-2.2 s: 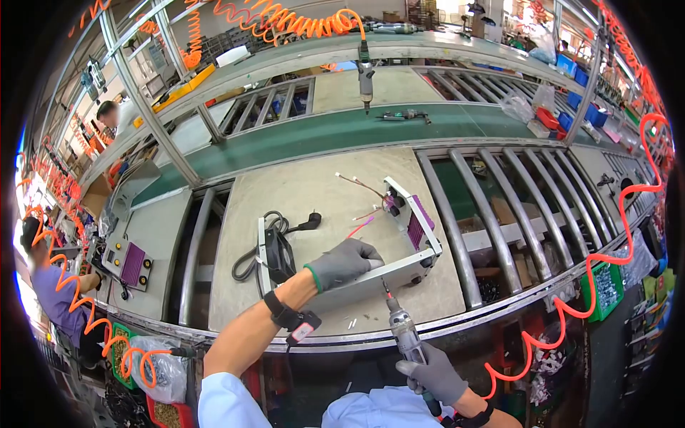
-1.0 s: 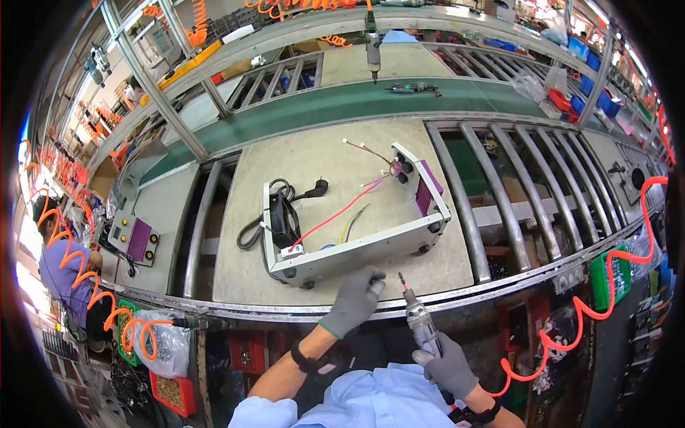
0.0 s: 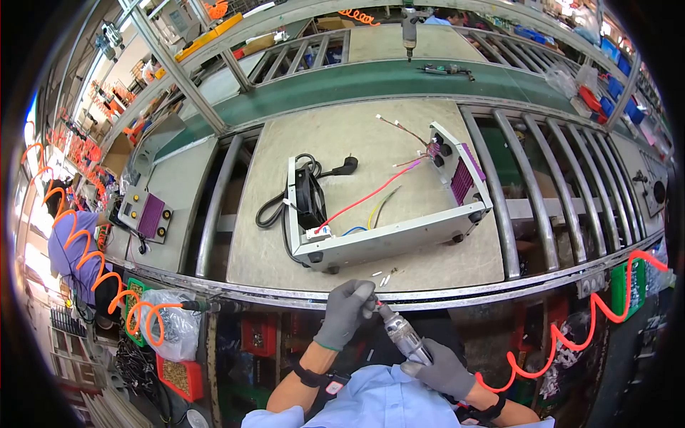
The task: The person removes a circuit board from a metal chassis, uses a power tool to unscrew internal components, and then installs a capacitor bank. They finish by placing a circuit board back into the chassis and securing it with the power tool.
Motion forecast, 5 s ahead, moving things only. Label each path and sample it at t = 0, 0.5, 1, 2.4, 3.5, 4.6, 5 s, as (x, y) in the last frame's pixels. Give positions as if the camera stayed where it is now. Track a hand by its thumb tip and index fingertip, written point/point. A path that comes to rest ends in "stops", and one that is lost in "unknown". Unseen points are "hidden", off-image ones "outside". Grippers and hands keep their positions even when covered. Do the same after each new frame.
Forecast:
silver pneumatic screwdriver: (404, 335) (403, 319) (385, 318) (372, 315) (430, 328) (429, 338) (443, 315)
left hand: (370, 285)/(372, 293) (365, 282)/(369, 275) (333, 222)/(335, 223) (359, 233)/(346, 239) (399, 274)/(399, 278) (397, 295)/(397, 298) (378, 284)/(378, 270)
right hand: (404, 368)/(414, 358) (397, 350)/(407, 342) (375, 348)/(384, 341) (363, 342)/(367, 341) (426, 359)/(436, 348) (431, 369)/(441, 352) (440, 343)/(446, 337)

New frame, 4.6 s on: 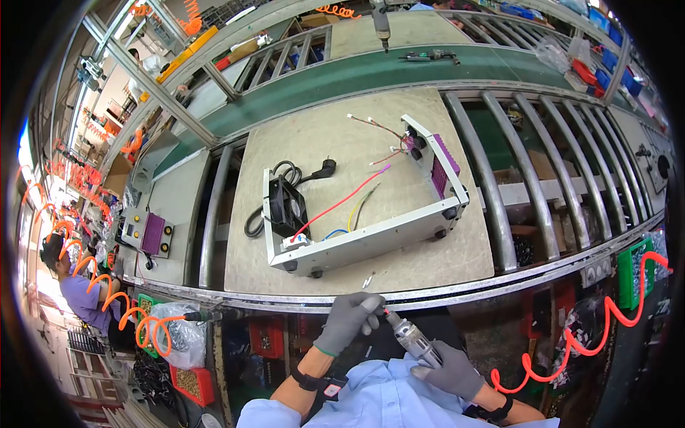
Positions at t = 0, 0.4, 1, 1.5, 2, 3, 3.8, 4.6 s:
silver pneumatic screwdriver: (412, 339) (427, 316) (424, 302) (420, 299) (420, 299) (423, 302) (399, 330) (406, 339)
metal chassis with fan and purple panel: (369, 242) (369, 242) (369, 242) (383, 243) stops
left hand: (376, 298)/(378, 300) (360, 286)/(359, 272) (372, 193)/(371, 199) (398, 228)/(396, 233) (402, 235)/(397, 240) (400, 214)/(390, 215) (355, 278)/(366, 278) (367, 292)/(371, 300)
right hand: (413, 371)/(427, 353) (422, 345)/(431, 338) (419, 328)/(427, 323) (416, 323)/(422, 321) (415, 323)/(421, 318) (415, 329)/(423, 329) (399, 363)/(412, 355) (406, 373)/(421, 354)

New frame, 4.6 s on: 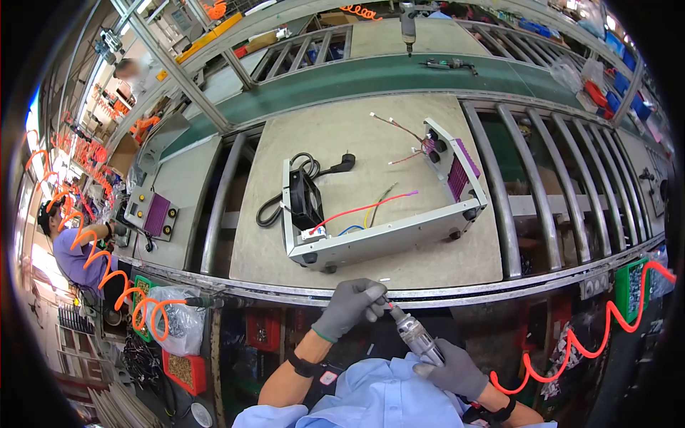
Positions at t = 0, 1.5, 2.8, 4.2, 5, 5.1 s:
silver pneumatic screwdriver: (415, 336) (413, 324) (425, 338) (415, 318) stops
metal chassis with fan and purple panel: (385, 238) (385, 238) (385, 238) (420, 239) (414, 245) (414, 245)
left hand: (381, 287)/(384, 295) (371, 216)/(374, 217) (394, 277)/(398, 287) (401, 243)/(395, 241) (386, 253)/(380, 250) (388, 252)/(381, 249)
right hand: (415, 369)/(429, 353) (408, 353)/(418, 344) (422, 371)/(431, 354) (410, 344)/(420, 338) (410, 343)/(412, 339) (410, 344)/(410, 339)

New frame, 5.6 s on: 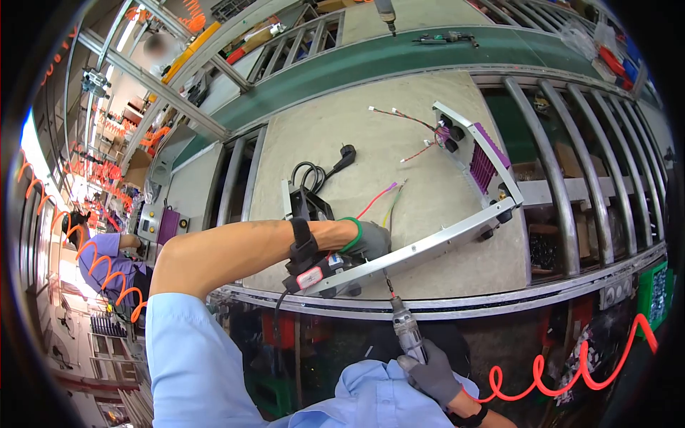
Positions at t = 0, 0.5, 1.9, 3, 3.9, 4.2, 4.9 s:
metal chassis with fan and purple panel: (411, 254) (410, 250) (360, 249) (349, 255) (315, 291) stops
left hand: (366, 264)/(368, 259) (378, 258)/(369, 251) (355, 284)/(351, 270) (326, 315)/(293, 300) outside outside outside
right hand: (399, 360)/(407, 354) (401, 366)/(414, 353) (593, 300)/(606, 292) (326, 233)/(316, 210) (272, 352)/(264, 338) (237, 395)/(227, 390) (315, 422)/(310, 414)

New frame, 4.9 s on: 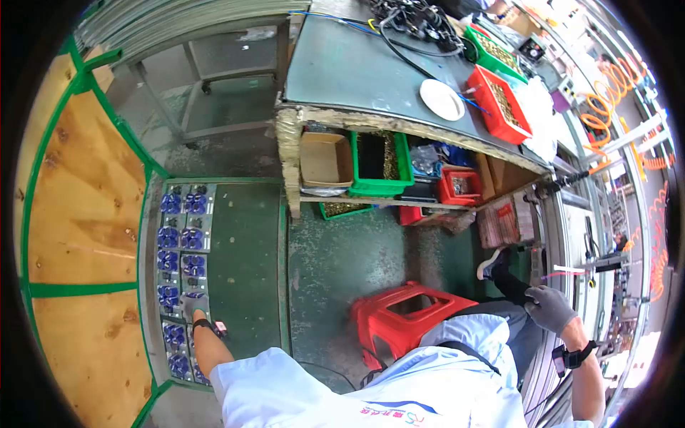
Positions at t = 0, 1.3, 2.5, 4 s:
circuit board with blue capacitors: (194, 265) (598, 300) (577, 298) (617, 316)
circuit board with blue capacitors: (194, 301) (572, 294) (544, 300) (600, 231)
left hand: (203, 298)/(186, 297) (558, 312)/(567, 291) (555, 311)/(561, 295) (605, 256)/(616, 213)
right hand: (530, 306)/(529, 295) (594, 304)/(600, 297) (576, 301)/(585, 298) (620, 314)/(620, 305)

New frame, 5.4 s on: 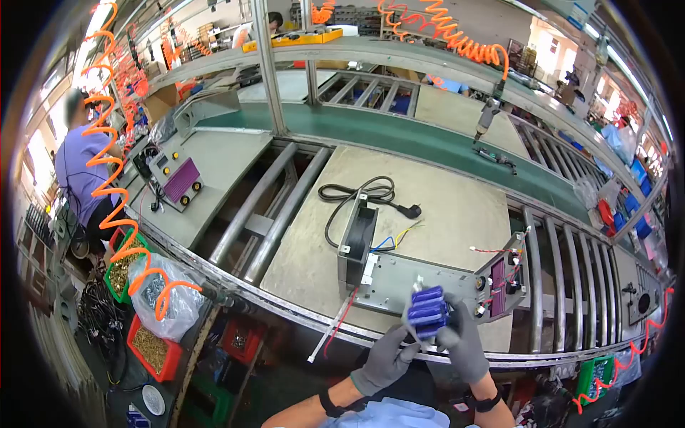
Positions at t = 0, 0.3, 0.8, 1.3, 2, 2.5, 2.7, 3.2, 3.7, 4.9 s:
metal chassis with fan and purple panel: (417, 280) (417, 280) (422, 286) (419, 288) (424, 288) (423, 286) (425, 287) stops
circuit board with blue capacitors: (427, 312) (425, 314) (411, 277) (406, 275) (406, 270) (407, 271) (408, 273) (413, 276) stops
left hand: (423, 347)/(414, 324) (412, 329)/(415, 317) (382, 310)/(379, 301) (380, 314)/(380, 308) (381, 313)/(383, 308) (382, 312)/(385, 307) (384, 313)/(386, 308) (391, 314)/(392, 310) stops
right hand: (442, 320)/(438, 306) (422, 328)/(440, 293) (401, 286)/(428, 259) (395, 280)/(421, 258) (397, 275)/(414, 259) (397, 278)/(415, 263) (398, 280)/(416, 262) (405, 284)/(420, 266) (414, 286)/(425, 267) (407, 283)/(424, 265)

